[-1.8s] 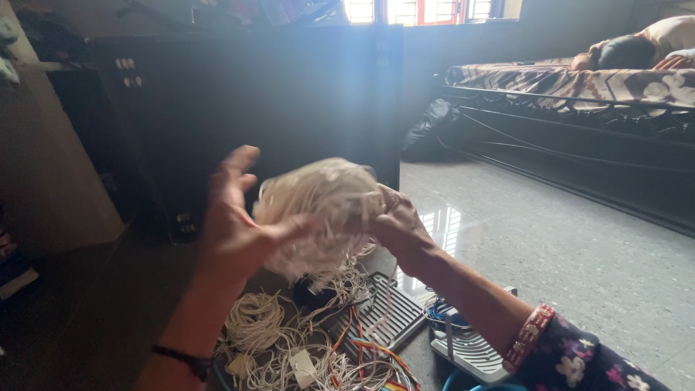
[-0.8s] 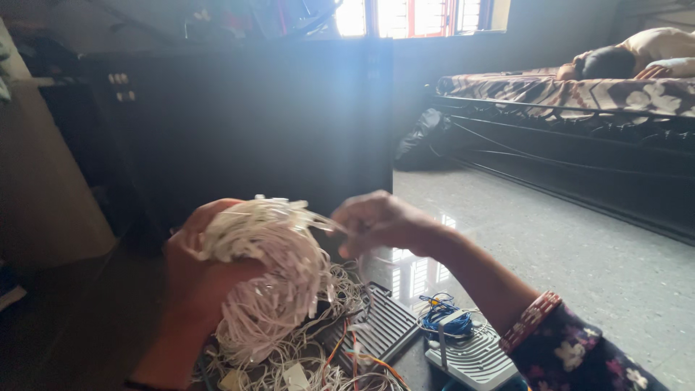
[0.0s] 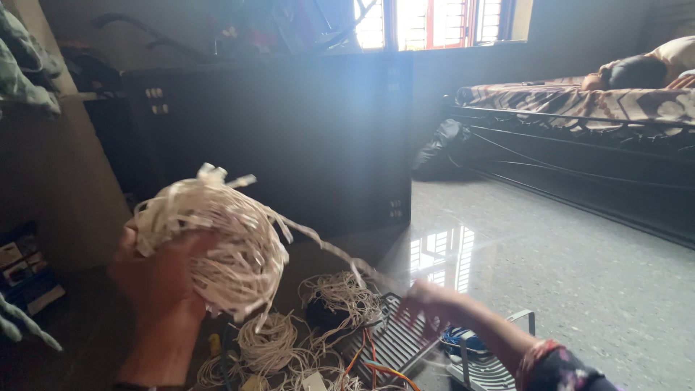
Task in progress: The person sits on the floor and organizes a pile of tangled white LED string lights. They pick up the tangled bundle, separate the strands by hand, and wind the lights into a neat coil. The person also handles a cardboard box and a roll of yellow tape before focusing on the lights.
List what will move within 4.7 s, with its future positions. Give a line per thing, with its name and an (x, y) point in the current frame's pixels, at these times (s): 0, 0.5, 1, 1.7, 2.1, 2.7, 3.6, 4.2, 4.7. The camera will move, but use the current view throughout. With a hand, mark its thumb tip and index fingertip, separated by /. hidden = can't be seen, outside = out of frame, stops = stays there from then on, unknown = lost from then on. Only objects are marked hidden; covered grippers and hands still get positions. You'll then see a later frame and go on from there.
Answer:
white LED string light bundle: (217, 244) (261, 251) (268, 261) (296, 222) (312, 285) (312, 294) (274, 254) (320, 277) (329, 320)
left hand: (208, 225)/(177, 202) (265, 233)/(224, 192) (262, 247)/(243, 191) (270, 229)/(220, 157) (324, 315)/(313, 212) (336, 289)/(316, 232) (254, 237)/(252, 216) (275, 269)/(285, 238) (332, 323)/(311, 272)
right hand: (400, 308)/(391, 302) (330, 289)/(326, 237) (333, 278)/(320, 241) (331, 257)/(328, 258) (321, 283)/(326, 238) (341, 290)/(315, 240) (314, 313)/(301, 255) (374, 278)/(355, 249) (369, 300)/(356, 281)

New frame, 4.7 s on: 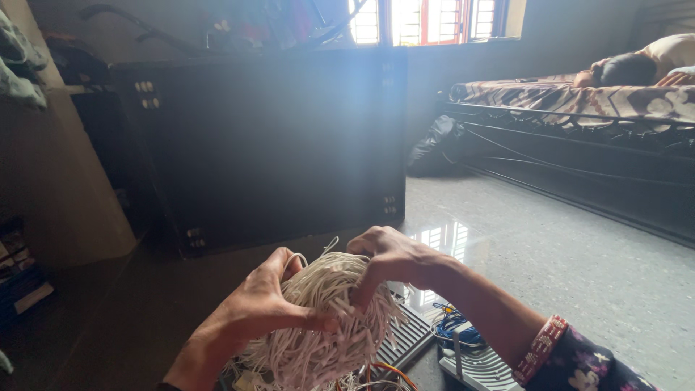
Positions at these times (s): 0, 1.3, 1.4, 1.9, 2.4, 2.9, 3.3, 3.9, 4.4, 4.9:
white LED string light bundle: (326, 320) (308, 265) (314, 269) (327, 279) (324, 307) (300, 264) (231, 227) (286, 198) (315, 200) (317, 309)
left hand: (329, 325)/(307, 272) (300, 267)/(269, 223) (307, 272)/(265, 222) (309, 315)/(300, 234) (313, 309)/(314, 252) (283, 251)/(268, 202) (192, 222)/(161, 201) (251, 223)/(254, 191) (282, 231)/(289, 206) (262, 278)/(242, 203)
right hand: (366, 300)/(353, 280) (344, 313)/(323, 259) (345, 311)/(327, 255) (369, 298)/(349, 263) (366, 310)/(346, 281) (371, 238)/(339, 217) (370, 280)/(349, 258) (293, 264)/(291, 243) (323, 249)/(322, 246) (354, 302)/(361, 292)

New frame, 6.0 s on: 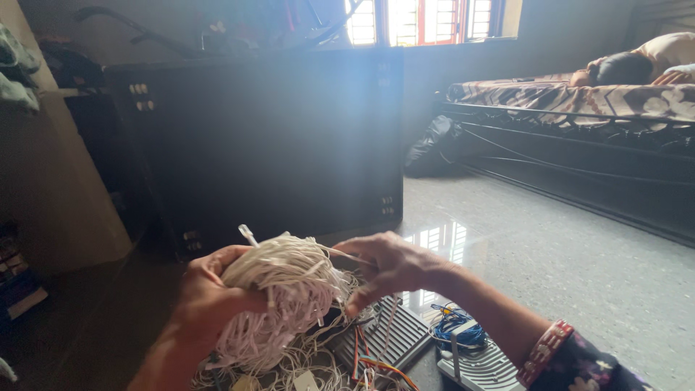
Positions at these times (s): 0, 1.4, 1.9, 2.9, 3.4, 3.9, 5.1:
white LED string light bundle: (277, 299) (298, 201) (303, 288) (289, 294) (256, 244) (284, 237) (282, 310)
left hand: (267, 301)/(267, 260) (275, 236)/(209, 157) (277, 284)/(285, 244) (287, 281)/(286, 236) (221, 233)/(227, 193) (254, 236)/(262, 200) (271, 314)/(291, 266)
right hand: (349, 310)/(334, 251) (333, 265)/(323, 248) (342, 263)/(346, 251) (299, 275)/(297, 203) (321, 310)/(307, 239) (333, 293)/(325, 255) (347, 276)/(318, 241)

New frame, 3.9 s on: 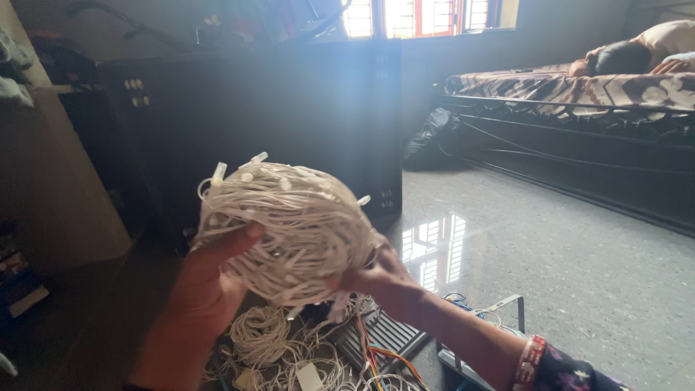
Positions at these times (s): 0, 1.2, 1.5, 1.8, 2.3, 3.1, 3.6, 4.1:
white LED string light bundle: (285, 231) (283, 304) (261, 267) (271, 239) (299, 242) (341, 332) (284, 274) (254, 236)
left hand: (255, 230)/(263, 194) (273, 307)/(291, 260) (253, 268)/(250, 227) (260, 240)/(261, 191) (255, 248)/(254, 165) (358, 348)/(349, 276) (295, 250)/(284, 221) (233, 209)/(245, 183)
right hand: (334, 287)/(325, 250) (348, 269)/(319, 236) (347, 306)/(321, 260) (324, 311)/(300, 247) (348, 288)/(340, 251) (347, 319)/(346, 292) (345, 267)/(328, 236) (329, 291)/(308, 266)

